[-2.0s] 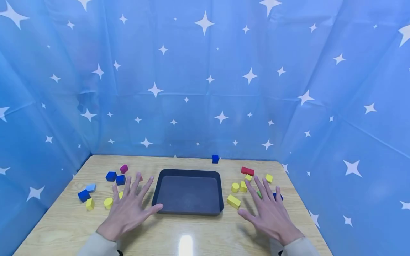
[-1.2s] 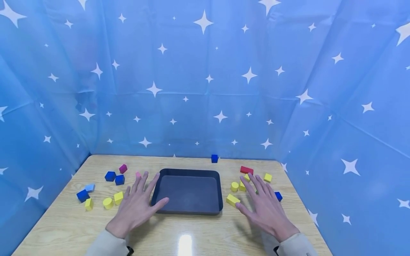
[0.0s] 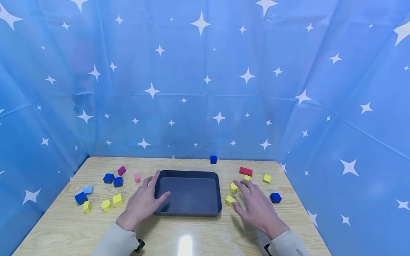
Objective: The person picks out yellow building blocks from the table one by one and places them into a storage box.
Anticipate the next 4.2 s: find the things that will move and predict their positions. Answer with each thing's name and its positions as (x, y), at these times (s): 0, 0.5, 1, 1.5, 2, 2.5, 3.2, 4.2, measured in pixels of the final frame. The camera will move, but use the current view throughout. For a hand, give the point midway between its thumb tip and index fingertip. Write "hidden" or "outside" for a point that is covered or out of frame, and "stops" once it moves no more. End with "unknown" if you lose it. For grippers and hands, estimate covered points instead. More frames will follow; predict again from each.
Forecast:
left hand: (170, 182) (170, 181) (167, 181) (167, 182) (164, 183) (162, 182) stops
right hand: (238, 191) (235, 195) (234, 197) (233, 198) (232, 199) (231, 200) (232, 201) (233, 196)

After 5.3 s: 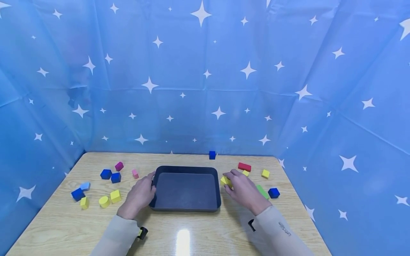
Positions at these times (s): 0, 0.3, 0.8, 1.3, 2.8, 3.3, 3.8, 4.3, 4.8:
long yellow rectangular block: (227, 182) (223, 181) (216, 176) (206, 172) (194, 178) (194, 180) stops
right hand: (229, 182) (226, 180) (218, 176) (210, 173) (199, 178) (198, 179) (200, 176) (207, 175) (216, 174)

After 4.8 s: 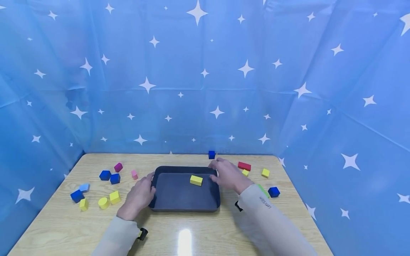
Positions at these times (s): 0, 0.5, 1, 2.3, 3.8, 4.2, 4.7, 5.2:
right hand: (215, 174) (224, 172) (231, 171) (249, 173) stops

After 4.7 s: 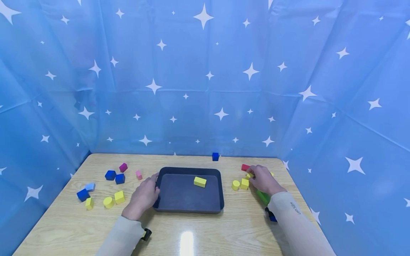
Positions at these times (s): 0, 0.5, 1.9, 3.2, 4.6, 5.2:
small yellow cube: (249, 176) (249, 175) (230, 173) (213, 182) (211, 187) (211, 187)
right hand: (253, 177) (253, 175) (233, 175) (216, 182) (214, 186) (218, 181)

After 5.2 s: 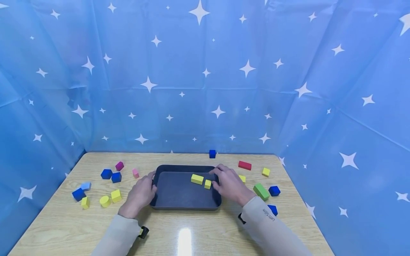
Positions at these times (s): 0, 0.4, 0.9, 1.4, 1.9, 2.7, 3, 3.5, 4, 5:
larger yellow cube: (242, 179) (242, 179) (242, 179) (242, 179) (242, 179) (242, 181) (242, 181) (242, 181) (242, 176) (225, 175)
right hand: (216, 179) (223, 176) (232, 176) (243, 180) (245, 180) (245, 180) (244, 180) (245, 180) (244, 176) (227, 175)

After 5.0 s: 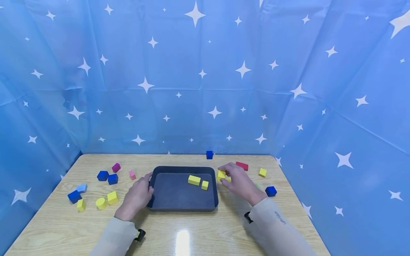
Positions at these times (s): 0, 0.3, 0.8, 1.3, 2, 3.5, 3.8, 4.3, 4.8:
larger yellow cube: (222, 176) (215, 176) (207, 180) (200, 185) (199, 192) stops
right hand: (224, 176) (218, 176) (209, 181) (203, 187) (201, 192) (219, 176) (225, 175) (229, 179) (230, 182)

